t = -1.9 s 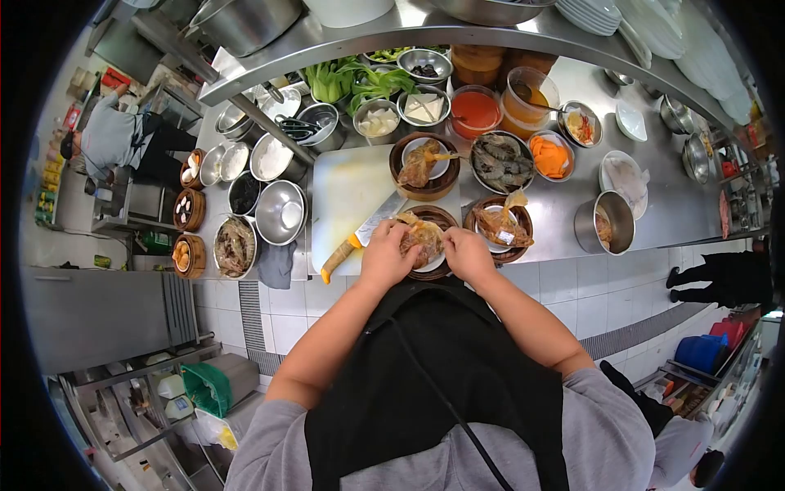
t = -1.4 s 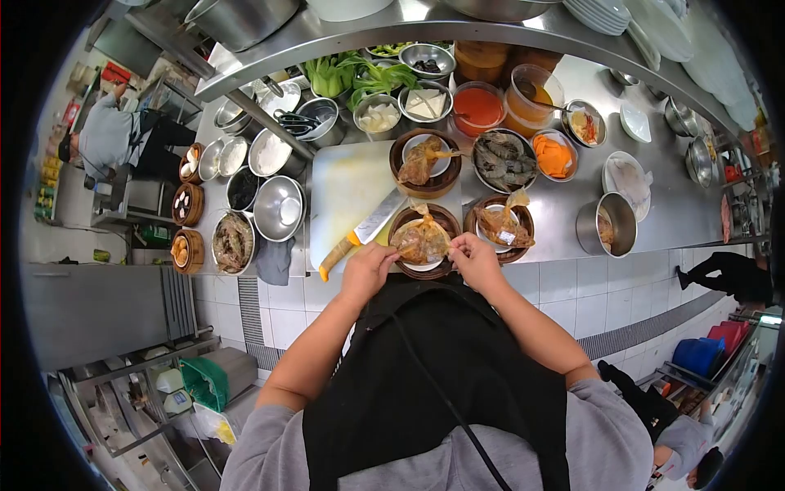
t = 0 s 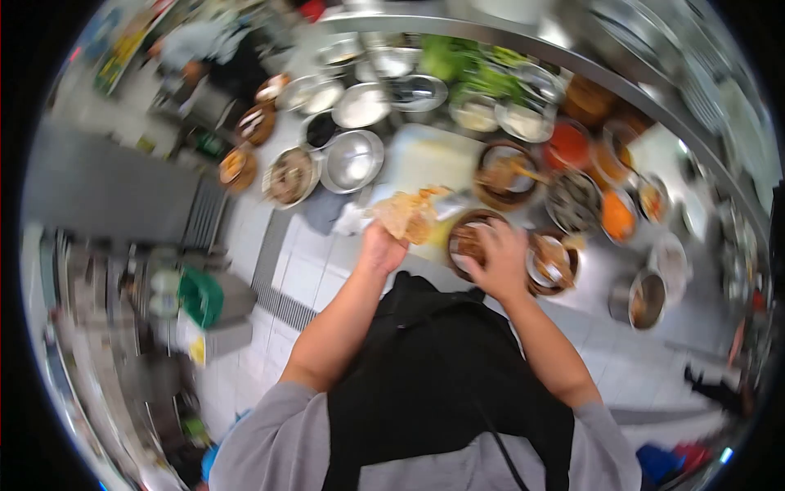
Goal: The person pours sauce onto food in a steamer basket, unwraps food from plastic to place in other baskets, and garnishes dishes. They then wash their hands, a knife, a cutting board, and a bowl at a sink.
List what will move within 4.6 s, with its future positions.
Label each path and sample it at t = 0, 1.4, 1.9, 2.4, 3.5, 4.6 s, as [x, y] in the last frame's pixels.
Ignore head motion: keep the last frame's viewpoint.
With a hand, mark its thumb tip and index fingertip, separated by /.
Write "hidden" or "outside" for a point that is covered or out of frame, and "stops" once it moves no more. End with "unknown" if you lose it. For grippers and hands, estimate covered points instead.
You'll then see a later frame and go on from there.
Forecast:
sauce-stained clear plastic bag: [505, 173] [508, 192] [508, 200] [521, 197] [505, 166] [500, 154]
portion of braised chicken feet: [500, 174] [508, 200] [512, 214] [527, 204] [509, 168] [502, 174]
left hand: [391, 204]/[405, 194] [514, 176]/[513, 177] [530, 182]/[531, 182] [533, 182]/[524, 167] [515, 165]/[506, 149] [497, 137]/[491, 140]
right hand: [469, 257]/[483, 225] [535, 180]/[544, 169] [542, 200]/[547, 197] [553, 201]/[567, 208] [530, 160]/[531, 158] [513, 165]/[521, 147]

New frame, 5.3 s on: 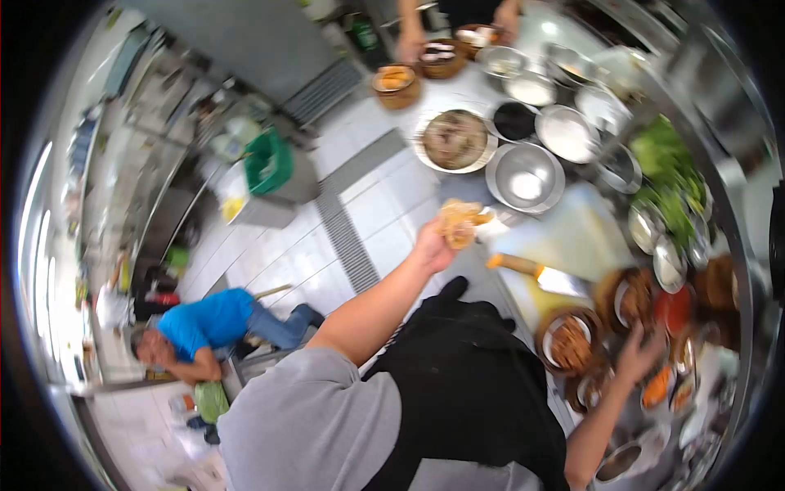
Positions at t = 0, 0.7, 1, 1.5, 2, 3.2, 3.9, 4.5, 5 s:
sauce-stained clear plastic bag: [610, 392] [607, 389] [628, 398] [622, 399] [618, 401] [605, 404] [609, 397] [610, 393] [615, 398]
portion of braised chicken feet: [609, 394] [607, 391] [609, 399] [613, 411] [606, 416] [595, 410] [607, 397] [609, 394] [615, 398]
left hand: [449, 205]/[466, 200] [481, 210]/[488, 195] [618, 394]/[631, 386] [623, 399]/[625, 394] [630, 397]/[631, 392] [611, 410]/[614, 396] [603, 383]/[606, 375] [612, 375]/[615, 367] [614, 397]/[620, 391]
right hand: [642, 322]/[661, 314] [626, 392]/[627, 389] [628, 405]/[636, 396] [625, 404]/[624, 405] [611, 409]/[610, 407] [612, 406]/[610, 407] [614, 413]/[625, 402] [612, 409]/[618, 404] [609, 406]/[616, 401]

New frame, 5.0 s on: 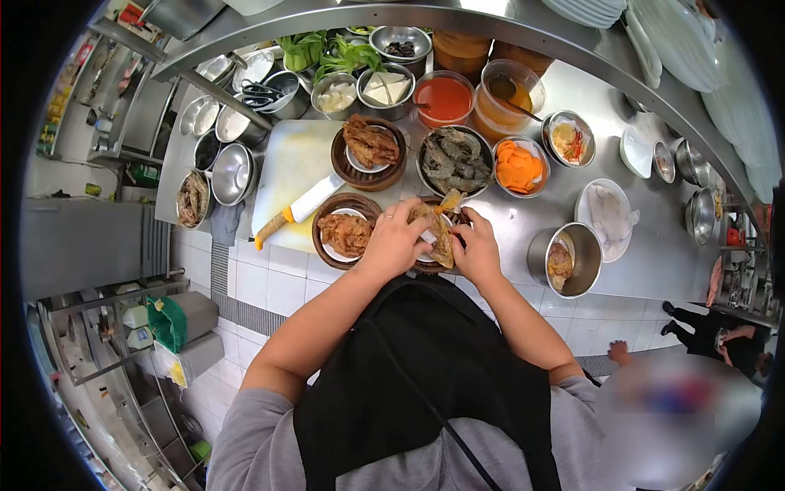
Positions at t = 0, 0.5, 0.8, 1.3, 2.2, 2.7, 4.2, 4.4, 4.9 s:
sauce-stained clear plastic bag: [434, 227] [432, 223] [437, 213] [404, 194] [319, 199] [140, 329] hidden hidden hidden
pinch of ginger and chili strips: hidden hidden hidden hidden hidden hidden hidden [576, 132] [421, 229]
left hand: [425, 229]/[422, 218] [416, 218]/[414, 196] [430, 212]/[429, 201] [385, 185]/[393, 183] [290, 193]/[299, 184] [134, 332]/[138, 322] [300, 353]/[296, 349] [296, 353]/[294, 350] [263, 302]/[261, 299]
right hand: [454, 236]/[456, 226] [451, 242]/[451, 221] [437, 235]/[445, 210] [425, 241]/[429, 219] [407, 241]/[399, 217] [380, 213]/[384, 193] [560, 133]/[559, 133] [578, 131]/[579, 130] [440, 230]/[437, 221]

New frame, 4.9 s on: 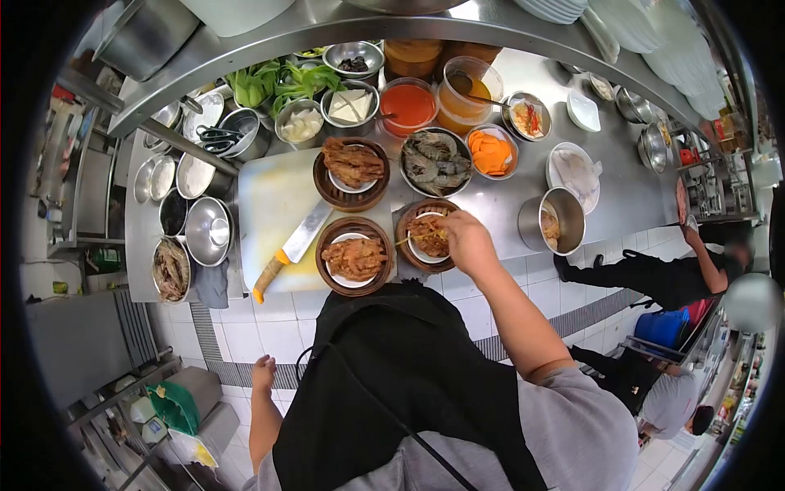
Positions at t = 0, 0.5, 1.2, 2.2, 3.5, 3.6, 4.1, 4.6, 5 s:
pinch of ginger and chili strips: hidden hidden hidden hidden hidden hidden [522, 108] [513, 112] [354, 255]
left hand: [273, 356]/[269, 353] [323, 263]/[319, 255] [365, 155]/[364, 152] [282, 335]/[276, 330] [318, 368]/[316, 365] [326, 371]/[324, 369] [338, 388]/[336, 386] [313, 368]/[310, 366] [296, 299]/[291, 285]
right hand: [446, 227]/[441, 220] [445, 229]/[447, 217] [441, 237]/[445, 227] [526, 99]/[525, 97] [531, 96]/[531, 98] [536, 104]/[538, 104] [523, 111]/[523, 109] [503, 129]/[500, 125] [370, 260]/[370, 252]

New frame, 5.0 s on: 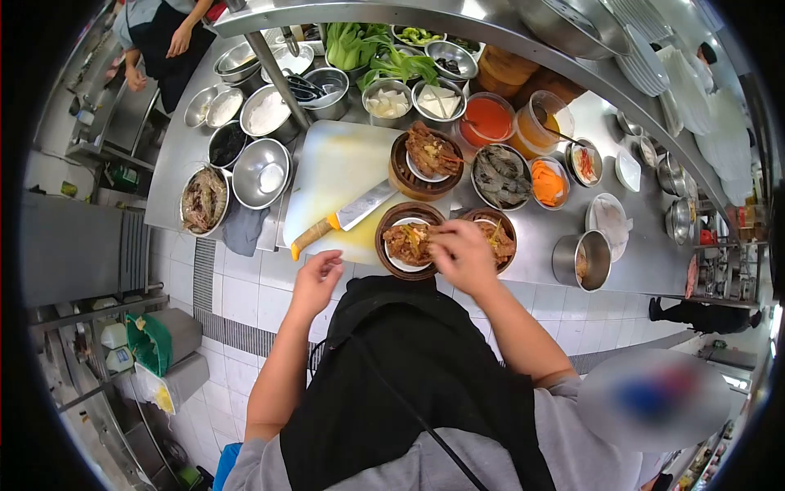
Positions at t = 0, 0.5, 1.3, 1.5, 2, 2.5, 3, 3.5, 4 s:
bamboo steamer basket with white dish: [410, 242] [413, 241] [171, 283] [153, 231] [158, 136] [158, 136] [158, 136] [158, 136] hidden
bamboo steamer basket with white dish: [426, 164] [426, 164] [437, 156] [449, 160] [427, 180] [198, 194] [235, 124] [272, 95] [272, 95]
bamboo steamer basket with white dish: [489, 241] [481, 244] [440, 229] [451, 232] [428, 276] [224, 252] [227, 182] [260, 154] [260, 154]
portion of braised chicken feet: [407, 243] [414, 243] [169, 286] [150, 230] [154, 133] [154, 133] [154, 133] [154, 133] hidden
portion of braised chicken feet: [430, 151] [430, 151] [441, 146] [455, 149] [427, 163] [190, 181] [226, 122] [255, 89] [255, 89]
portion of braised chicken feet: [497, 243] [483, 248] [443, 232] [456, 234] [432, 282] [221, 256] [220, 185] [249, 151] [249, 151]
pinch of ginger and chili strips: [423, 236] [411, 236] [173, 281] hidden hidden hidden hidden hidden hidden
left hand: [341, 265]/[337, 250] [393, 252]/[376, 243] [165, 300]/[173, 307] [149, 245]/[156, 250] [154, 182]/[159, 180] [209, 387]/[210, 386] [170, 396]/[174, 395] [149, 351]/[153, 351] [112, 297]/[114, 297]
right hand: [437, 244]/[439, 237] [509, 224]/[506, 211] [441, 198]/[434, 173] [434, 198]/[430, 179] [361, 226]/[352, 200] [152, 237]/[148, 227] [159, 183]/[160, 174] [119, 206]/[119, 202] [169, 166]/[177, 156]

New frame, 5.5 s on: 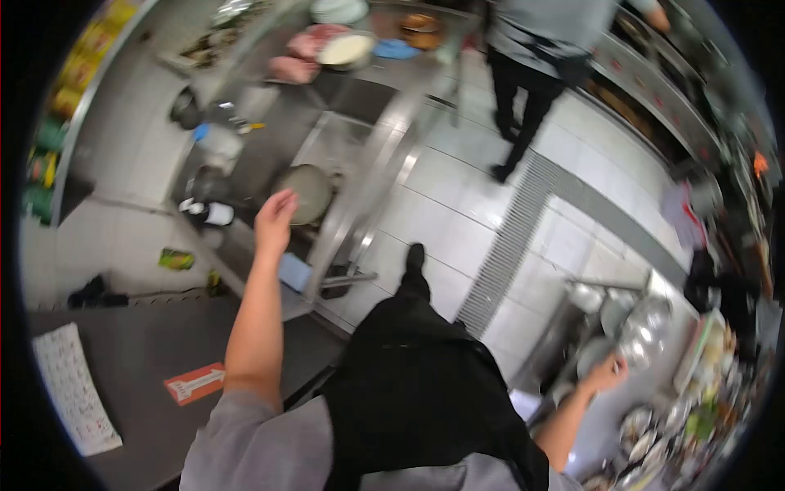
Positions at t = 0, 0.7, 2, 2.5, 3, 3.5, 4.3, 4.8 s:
empty stainless steel bowl: [645, 329] [645, 329] [645, 329] [645, 329] [645, 329] [676, 354] stops
left hand: [292, 199]/[291, 188] [246, 123]/[253, 118] [264, 135]/[252, 122] [409, 173]/[403, 176] [614, 369]/[618, 355] [656, 384]/[669, 370] outside outside
right hand: [614, 350]/[617, 353] [351, 128]/[353, 118] [318, 109]/[329, 117] [523, 372]/[520, 377] [418, 490]/[411, 488] [380, 468]/[376, 468] outside outside

